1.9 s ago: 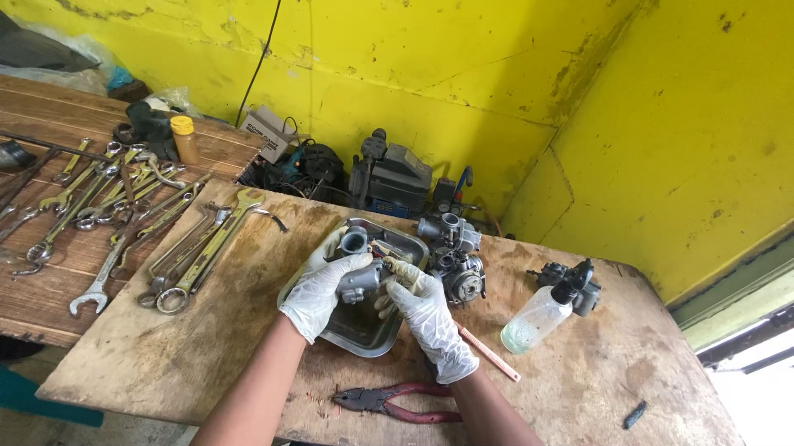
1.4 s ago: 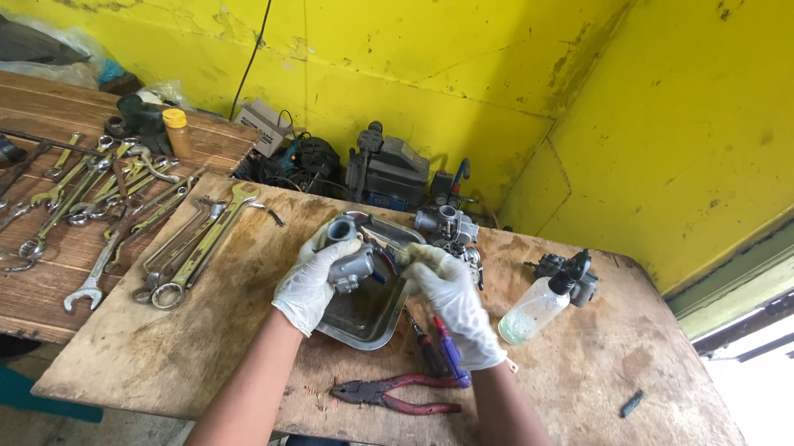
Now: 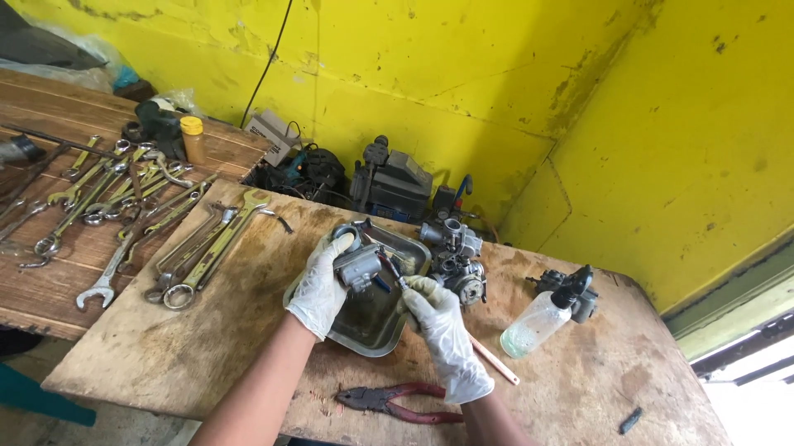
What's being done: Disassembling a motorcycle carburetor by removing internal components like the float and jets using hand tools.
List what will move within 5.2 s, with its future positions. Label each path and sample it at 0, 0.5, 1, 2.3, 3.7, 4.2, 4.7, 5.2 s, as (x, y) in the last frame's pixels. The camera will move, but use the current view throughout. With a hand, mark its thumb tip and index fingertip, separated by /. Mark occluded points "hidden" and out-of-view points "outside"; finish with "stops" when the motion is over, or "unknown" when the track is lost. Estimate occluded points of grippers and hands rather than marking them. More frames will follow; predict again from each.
grey metal carburetor: (356, 261) (358, 261) (363, 262) (369, 265) (372, 268) (375, 269) (397, 278) (450, 314)
black-handled screwdriver: (402, 284) (402, 288) (412, 303) (417, 315) (406, 285) (412, 298) (435, 324) (494, 348)
left hand: (350, 237)/(351, 231) (353, 239)/(350, 229) (360, 242)/(350, 223) (362, 252)/(353, 223) (365, 257)/(357, 229) (367, 255)/(359, 228) (402, 293)/(382, 245) (460, 331)/(430, 277)
right hand: (407, 289)/(401, 288) (405, 290)/(397, 286) (414, 288)/(395, 292) (411, 305)/(394, 289) (411, 309)/(406, 282) (406, 306)/(410, 277) (429, 334)/(423, 345) (452, 340)/(475, 329)

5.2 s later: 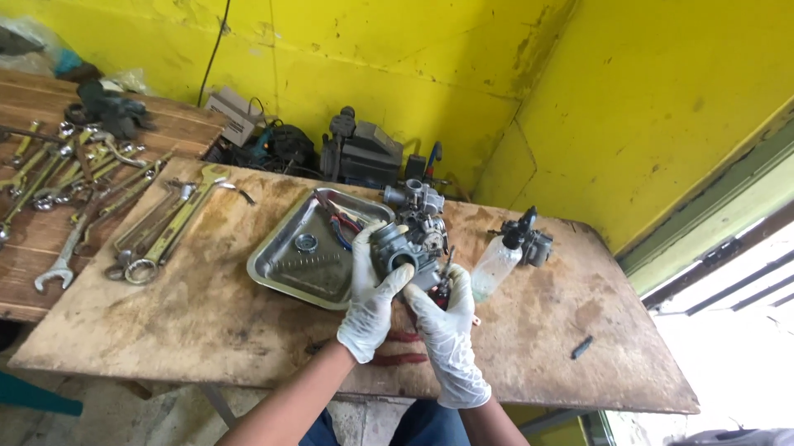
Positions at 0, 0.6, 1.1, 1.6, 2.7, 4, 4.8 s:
grey metal carburetor: (403, 256) (422, 280) (427, 309) (414, 295) (407, 288) (397, 288) (397, 292)
black-handled screwdriver: (444, 282) (453, 310) (459, 315) (446, 285) (446, 278) (463, 316) (466, 307)
left hand: (410, 268)/(383, 224) (420, 298)/(393, 241) (426, 298)/(421, 262) (411, 290)/(390, 271) (416, 314)/(378, 266) (402, 294)/(380, 290) (402, 304)/(383, 280)
right hand: (407, 281)/(430, 270) (444, 290)/(448, 291) (445, 300)/(447, 303) (427, 285)/(431, 286) (426, 284)/(424, 270) (455, 315)/(463, 317) (455, 316)/(464, 297)

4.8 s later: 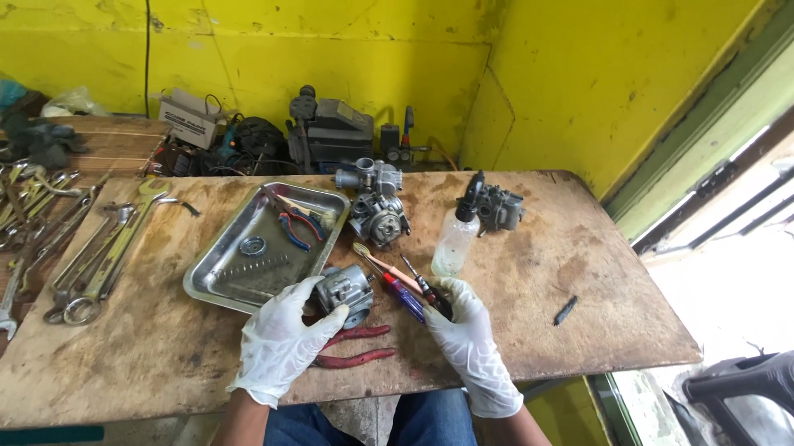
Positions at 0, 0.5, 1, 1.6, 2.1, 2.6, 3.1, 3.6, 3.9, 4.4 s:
grey metal carburetor: (344, 292) (344, 294) (342, 298) (342, 297) (336, 299) (331, 300) (328, 302) (339, 297) stops
black-handled screwdriver: (429, 292) (419, 274) (350, 276) (335, 271) (335, 267) (325, 273) (315, 279) (304, 285) (301, 279) (307, 279)
left hand: (346, 307)/(330, 281) (350, 331)/(324, 269) (350, 326)/(319, 271) (354, 327)/(325, 271) (353, 322)/(320, 273) (348, 322)/(317, 275) (348, 331)/(317, 287) (357, 321)/(318, 273) stops
right hand: (418, 303)/(426, 281) (425, 272)/(446, 243) (342, 287)/(358, 245) (326, 284)/(333, 243) (315, 261)/(330, 256) (306, 258)/(307, 298) (278, 252)/(296, 277) (301, 265)/(307, 252) (292, 298)/(295, 255) (323, 267)/(301, 252)

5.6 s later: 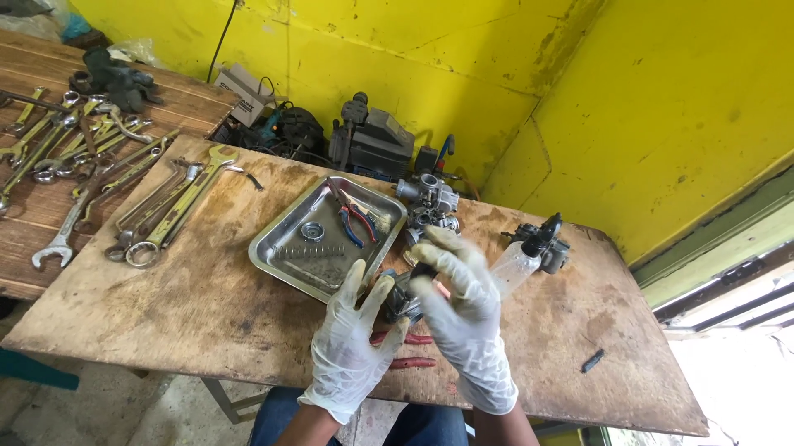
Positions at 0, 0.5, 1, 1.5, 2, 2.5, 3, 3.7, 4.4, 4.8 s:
left hand: (404, 320)/(386, 279) (404, 319)/(391, 302) (403, 316)/(389, 309) stops
right hand: (414, 279)/(424, 248) (419, 280)/(418, 246) (404, 280)/(422, 250) (419, 273)/(424, 248) (401, 286)/(434, 250) (436, 281)/(417, 253) (422, 277)/(416, 246) (426, 271)/(419, 254) (400, 293)/(411, 253) (423, 276)/(419, 247)

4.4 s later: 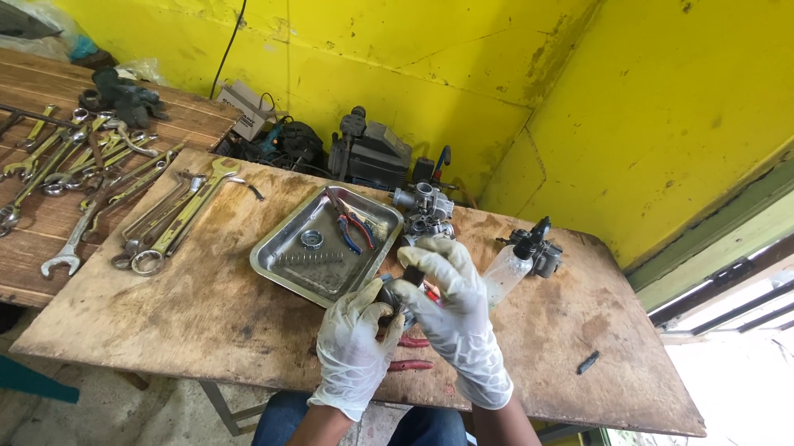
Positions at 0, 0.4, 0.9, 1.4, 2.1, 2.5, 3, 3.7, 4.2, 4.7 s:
right hand: (394, 291)/(403, 252) (416, 275)/(411, 247) (415, 274)/(415, 239) (409, 274)/(412, 252) (416, 277)/(409, 246) (408, 281)/(410, 252) (424, 279)/(410, 255) (396, 293)/(410, 251) (418, 277)/(408, 249) (418, 276)/(411, 253)

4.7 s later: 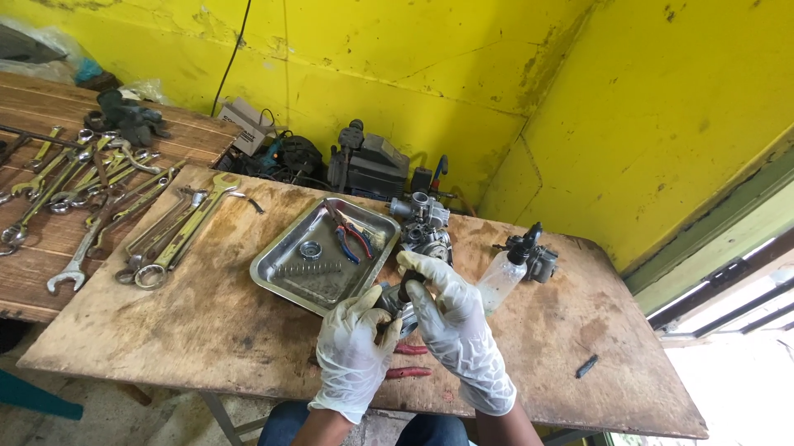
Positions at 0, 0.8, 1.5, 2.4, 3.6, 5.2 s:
black-handled screwdriver: (408, 287) (410, 286) (408, 287) (410, 286) (411, 282) (487, 298)
left hand: (396, 315)/(382, 322) (397, 318)/(384, 307) (396, 317)/(383, 324) (394, 319)/(381, 318) (392, 322)/(380, 313) (380, 339)/(359, 305)
right hand: (411, 282)/(404, 260) (393, 295)/(401, 263) (417, 282)/(405, 256) (430, 278)/(414, 257) (410, 282)/(402, 260) (439, 294)/(420, 288)

